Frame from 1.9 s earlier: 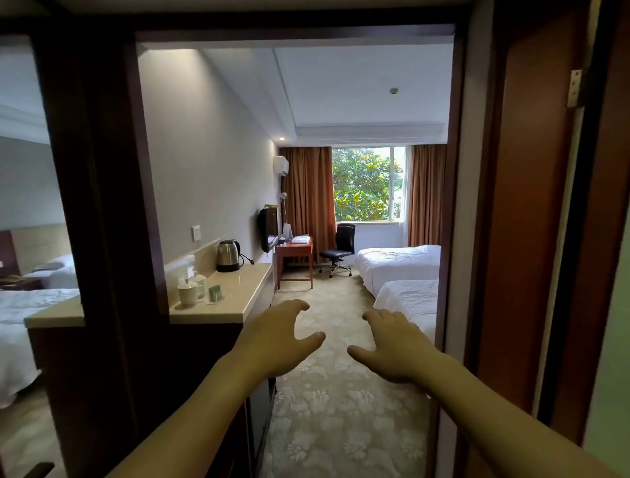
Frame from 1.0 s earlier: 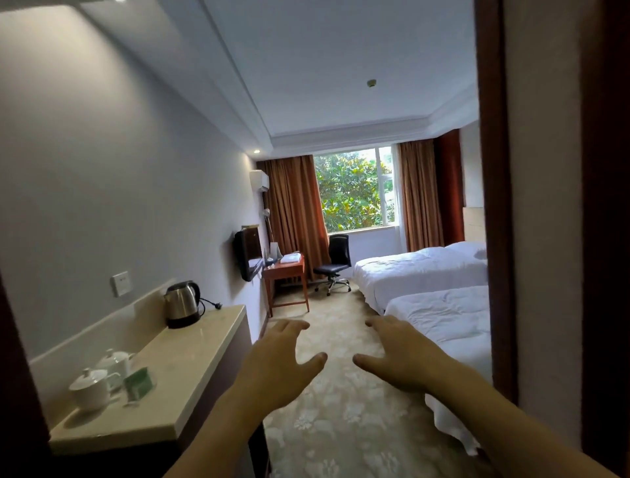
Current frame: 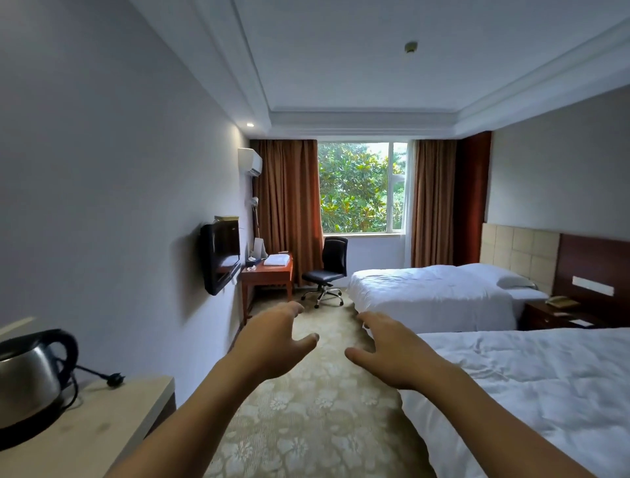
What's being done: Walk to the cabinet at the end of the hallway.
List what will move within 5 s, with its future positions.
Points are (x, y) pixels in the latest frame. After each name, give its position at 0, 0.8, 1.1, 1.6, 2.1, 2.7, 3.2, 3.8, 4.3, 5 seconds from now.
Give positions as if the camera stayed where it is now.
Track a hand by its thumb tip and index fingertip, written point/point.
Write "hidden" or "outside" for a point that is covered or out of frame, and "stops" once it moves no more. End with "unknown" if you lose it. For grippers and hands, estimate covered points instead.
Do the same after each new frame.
left hand: (321, 332)/(305, 303) (311, 260)/(302, 252) (303, 245)/(298, 238) (312, 235)/(309, 230) (320, 225)/(317, 221) (310, 223)/(307, 220) (303, 220)/(300, 217) (266, 227)/(259, 224) (252, 233)/(245, 231) (282, 241)/(283, 240)
right hand: (342, 344)/(353, 310) (322, 262)/(325, 254) (314, 249)/(317, 244) (317, 236)/(321, 232) (323, 225)/(325, 222) (314, 223)/(316, 219) (306, 221)/(308, 218) (269, 228)/(264, 225) (253, 233)/(243, 229) (274, 239)/(265, 234)

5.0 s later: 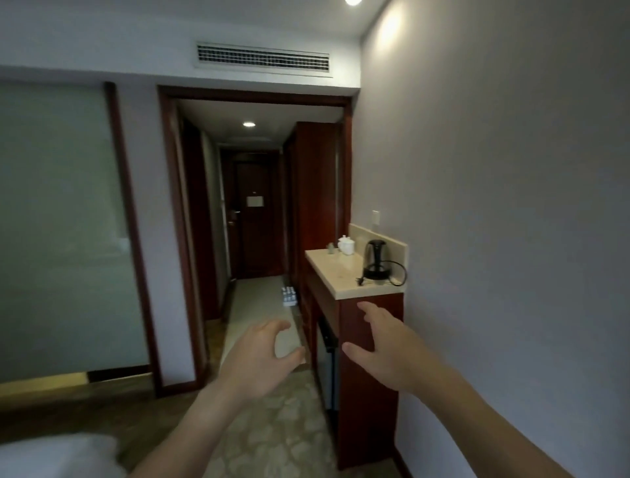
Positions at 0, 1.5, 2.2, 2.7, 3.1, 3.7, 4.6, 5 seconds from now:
left hand: (303, 343)/(289, 317) (239, 245)/(234, 237) (240, 230)/(236, 225) (250, 223)/(247, 220) (244, 217)/(241, 214) (248, 210)/(248, 208) (260, 213)/(260, 212) (271, 217)/(273, 217)
right hand: (338, 339)/(354, 296) (245, 249)/(252, 240) (245, 233)/(251, 228) (254, 223)/(258, 219) (248, 217)/(250, 213) (250, 209)/(253, 206) (260, 212)/(263, 210) (272, 217)/(276, 216)

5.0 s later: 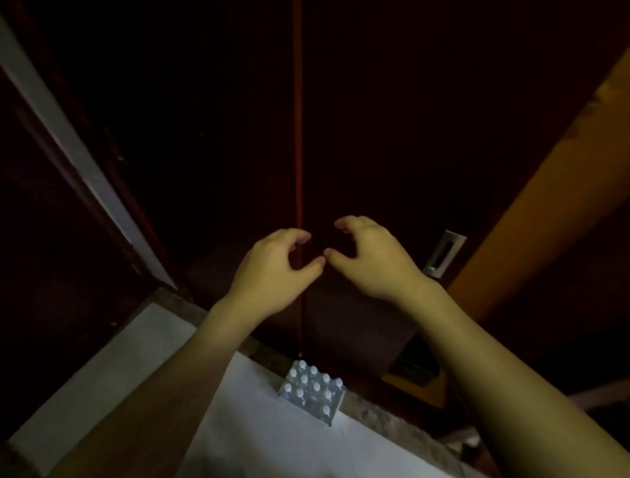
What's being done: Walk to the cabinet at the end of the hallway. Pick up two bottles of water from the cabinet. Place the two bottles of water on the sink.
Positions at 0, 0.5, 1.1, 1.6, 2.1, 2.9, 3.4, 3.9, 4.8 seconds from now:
water bottle with white and blue label: (325, 414) (325, 414) (331, 426) (327, 416) (297, 301) (325, 85) (449, 56) hidden hidden
water bottle with white and blue label: (327, 399) (333, 406) (334, 409) (337, 399) (325, 278) (430, 23) (574, 9) hidden hidden
left hand: (324, 264)/(314, 240) (337, 350)/(334, 341) (337, 430)/(330, 418) (335, 421)/(328, 405) (309, 311)/(304, 289) (364, 75)/(362, 64) (508, 52)/(493, 20) unknown
right hand: (326, 253)/(337, 225) (350, 339)/(356, 328) (327, 407)/(333, 399) (328, 399)/(332, 392) (318, 254)/(316, 248) (370, 72)/(375, 54) (508, 66)/(516, 35) unknown

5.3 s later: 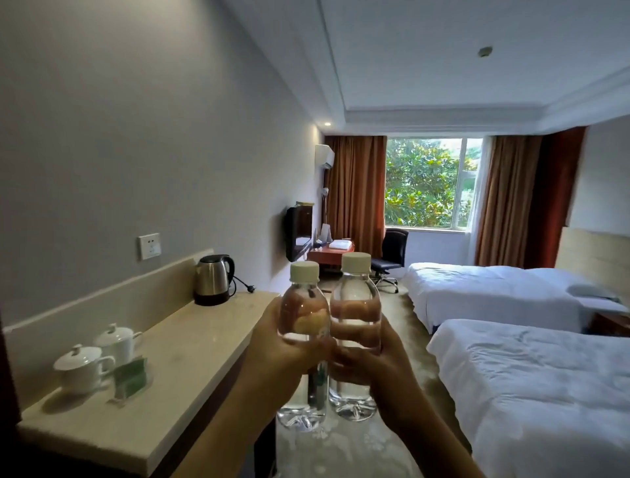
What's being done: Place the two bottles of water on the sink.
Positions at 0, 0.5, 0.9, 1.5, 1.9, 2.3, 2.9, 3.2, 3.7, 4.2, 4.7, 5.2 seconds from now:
water bottle with white and blue label: (303, 350) (325, 269) (280, 256) (194, 257) (199, 279) (202, 300) (197, 305) (186, 309) (154, 304) (161, 302) (160, 302) (178, 279)
water bottle with white and blue label: (354, 340) (351, 262) (301, 249) (205, 250) (203, 275) (206, 302) (208, 300) (204, 304) (178, 291) (173, 296) (169, 298) (190, 277)
left hand: (332, 345)/(318, 311) (343, 258)/(332, 246) (291, 249)/(282, 236) (201, 256)/(188, 249) (202, 284)/(188, 281) (204, 307)/(190, 300) (210, 317)/(188, 312) (197, 326)/(178, 316) (163, 320)/(146, 311) (170, 317)/(151, 312) (169, 316)/(151, 311) (158, 294)/(156, 290)
right hand: (334, 347)/(336, 316) (344, 262)/(340, 250) (293, 249)/(289, 239) (204, 256)/(189, 254) (203, 288)/(190, 286) (205, 316)/(194, 307) (207, 320)/(202, 299) (203, 321)/(197, 305) (175, 308)/(177, 295) (173, 316)/(173, 301) (171, 318)/(169, 304) (167, 287)/(168, 287)

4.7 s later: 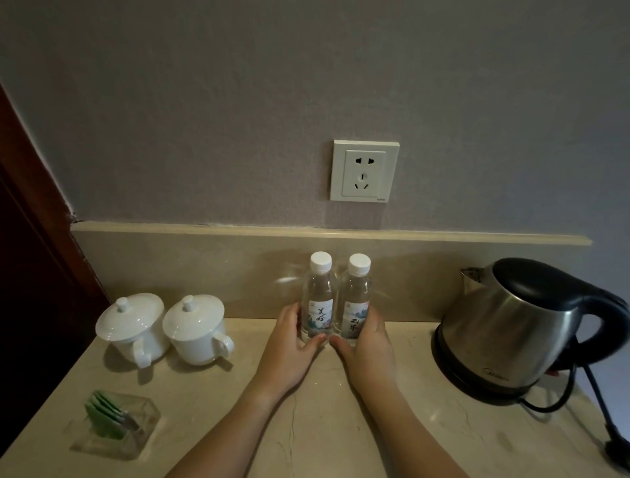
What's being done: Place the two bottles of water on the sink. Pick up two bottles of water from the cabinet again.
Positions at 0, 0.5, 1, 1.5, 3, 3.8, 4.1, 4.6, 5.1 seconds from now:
water bottle with white and blue label: (318, 301) (337, 280) stops
water bottle with white and blue label: (353, 302) (369, 297) stops
left hand: (325, 334)/(309, 301) (259, 302)/(251, 293) unknown
right hand: (330, 339)/(357, 308) (291, 298)/(294, 299) unknown

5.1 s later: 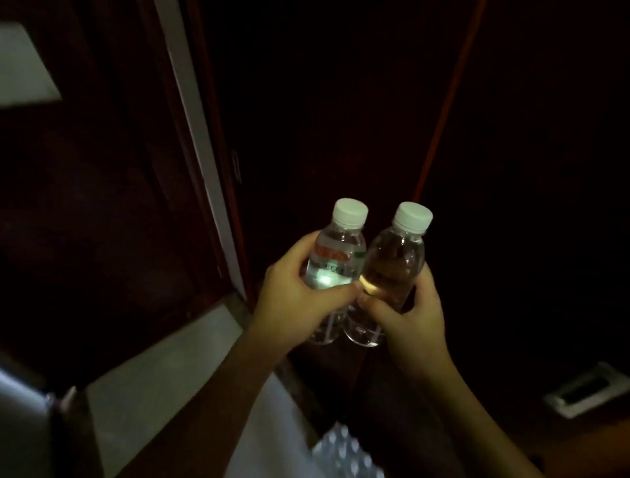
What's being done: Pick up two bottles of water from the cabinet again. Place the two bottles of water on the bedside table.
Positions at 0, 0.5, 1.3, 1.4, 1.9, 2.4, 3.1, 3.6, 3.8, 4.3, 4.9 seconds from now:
water bottle with red and green label: (333, 274) outside hidden hidden hidden hidden hidden hidden hidden hidden hidden
clear water bottle with white cap: (387, 277) outside hidden hidden hidden hidden hidden hidden hidden hidden hidden
left hand: (357, 287)/(344, 239) outside unknown
right hand: (357, 301)/(378, 267) outside unknown

